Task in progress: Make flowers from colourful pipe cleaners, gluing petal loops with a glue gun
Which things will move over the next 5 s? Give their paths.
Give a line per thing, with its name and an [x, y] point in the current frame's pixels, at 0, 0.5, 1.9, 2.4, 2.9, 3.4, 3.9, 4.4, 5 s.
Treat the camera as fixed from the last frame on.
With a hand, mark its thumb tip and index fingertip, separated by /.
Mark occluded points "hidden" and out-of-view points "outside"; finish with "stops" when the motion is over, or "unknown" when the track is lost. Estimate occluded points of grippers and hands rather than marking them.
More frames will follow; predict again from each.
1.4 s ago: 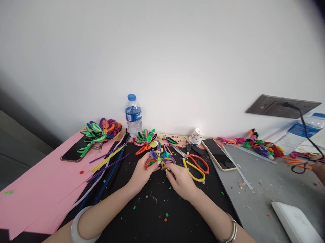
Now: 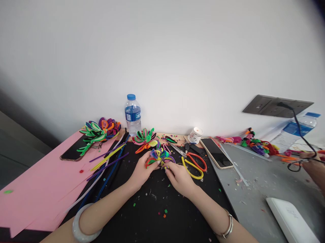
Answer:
right hand: [166, 169]/[163, 168] [167, 169]/[163, 168] [167, 170]/[164, 169] [167, 170]/[164, 170] [167, 174]/[162, 166] [173, 162]/[175, 161] [169, 168]/[174, 172] [165, 174]/[169, 178] [168, 175]/[169, 180]

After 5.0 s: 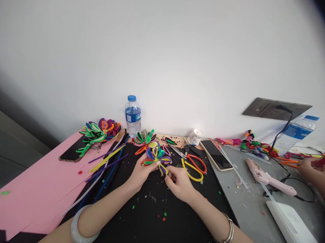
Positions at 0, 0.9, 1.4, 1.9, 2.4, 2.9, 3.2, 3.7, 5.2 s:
multicoloured pipe cleaner flower: [157, 159] [158, 159] [158, 160] [158, 161] [158, 161] [159, 163] [162, 168] [163, 171] [164, 174]
left hand: [160, 160]/[160, 152] [160, 159]/[160, 151] [162, 161]/[163, 154] [162, 163]/[162, 157] [163, 163]/[163, 156] [164, 164]/[164, 157] [166, 168]/[168, 164] stops
right hand: [167, 177]/[169, 182] [170, 167]/[174, 173] [171, 166]/[174, 173] [173, 164]/[173, 174] [176, 163]/[174, 176] [173, 166]/[175, 169] [172, 167]/[174, 170] [173, 166]/[176, 173] [173, 165]/[170, 164]

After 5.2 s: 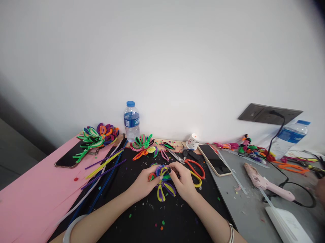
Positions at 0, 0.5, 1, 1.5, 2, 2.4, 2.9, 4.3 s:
multicoloured pipe cleaner flower: [162, 180] [162, 182] [162, 184] [162, 180] [162, 186] [161, 187] [161, 187] [162, 191]
left hand: [164, 176]/[168, 171] [163, 179]/[169, 168] [162, 181]/[169, 169] [165, 178]/[163, 172] [166, 182]/[164, 177] [166, 185]/[166, 174] [167, 186]/[164, 174] [165, 187]/[165, 176]
right hand: [171, 171]/[168, 169] [170, 169]/[169, 175] [171, 166]/[174, 178] [175, 161]/[171, 168] [168, 170]/[167, 173] [169, 168]/[171, 179] [169, 167]/[170, 175] [166, 173]/[165, 177]

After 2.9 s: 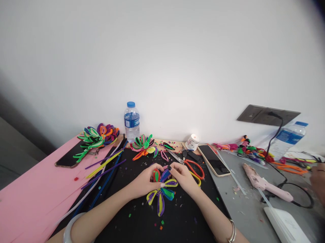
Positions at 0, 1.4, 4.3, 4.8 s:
multicoloured pipe cleaner flower: [161, 187] [161, 191] [154, 160] [151, 158]
pink glue gun: [261, 184] [261, 184] [248, 153] [185, 166]
left hand: [166, 186]/[164, 174] [165, 187]/[165, 176] [151, 159]/[156, 155] [149, 158]/[155, 155]
right hand: [169, 167]/[170, 175] [166, 173]/[165, 177] [237, 156]/[236, 147] [182, 176]/[183, 179]

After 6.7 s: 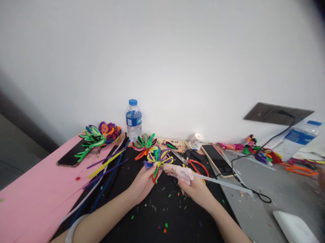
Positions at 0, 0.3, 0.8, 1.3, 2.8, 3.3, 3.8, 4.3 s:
multicoloured pipe cleaner flower: [158, 162] [158, 162] [161, 164] [158, 162] [151, 158] [154, 159] [153, 159] [150, 158]
pink glue gun: [180, 173] [180, 174] [179, 174] [182, 172] [212, 163] [247, 170] [274, 175] [264, 177]
left hand: [158, 162]/[160, 153] [158, 163]/[159, 153] [159, 166]/[158, 157] [157, 162]/[158, 152] [152, 158]/[152, 149] [154, 160]/[153, 151] [154, 161]/[154, 152] [152, 158]/[153, 150]
right hand: [179, 181]/[171, 171] [179, 181]/[170, 171] [179, 182]/[170, 172] [182, 180]/[175, 171] [206, 169]/[204, 174] unknown

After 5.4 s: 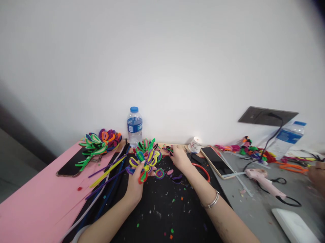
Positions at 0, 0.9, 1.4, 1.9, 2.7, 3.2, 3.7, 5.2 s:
multicoloured pipe cleaner flower: [145, 165] [156, 165] [164, 170] [164, 171] [162, 172] [161, 173] [158, 175] [161, 177]
green pipe cleaner petal loop: [170, 150] [175, 162] [179, 164] [176, 168] [173, 172] [170, 173] stops
left hand: [146, 161]/[148, 160] [158, 168]/[159, 157] [161, 170]/[165, 165] [165, 173]/[164, 167] [165, 173]/[162, 168] [165, 175]/[161, 169] [164, 173]/[159, 168] [166, 176]/[161, 172]
right hand: [172, 155]/[170, 150] [179, 162]/[175, 158] [184, 164]/[181, 161] [178, 168]/[183, 167] [173, 171]/[179, 173] [172, 173]/[177, 176] [172, 175]/[173, 174] [174, 173]/[175, 182]

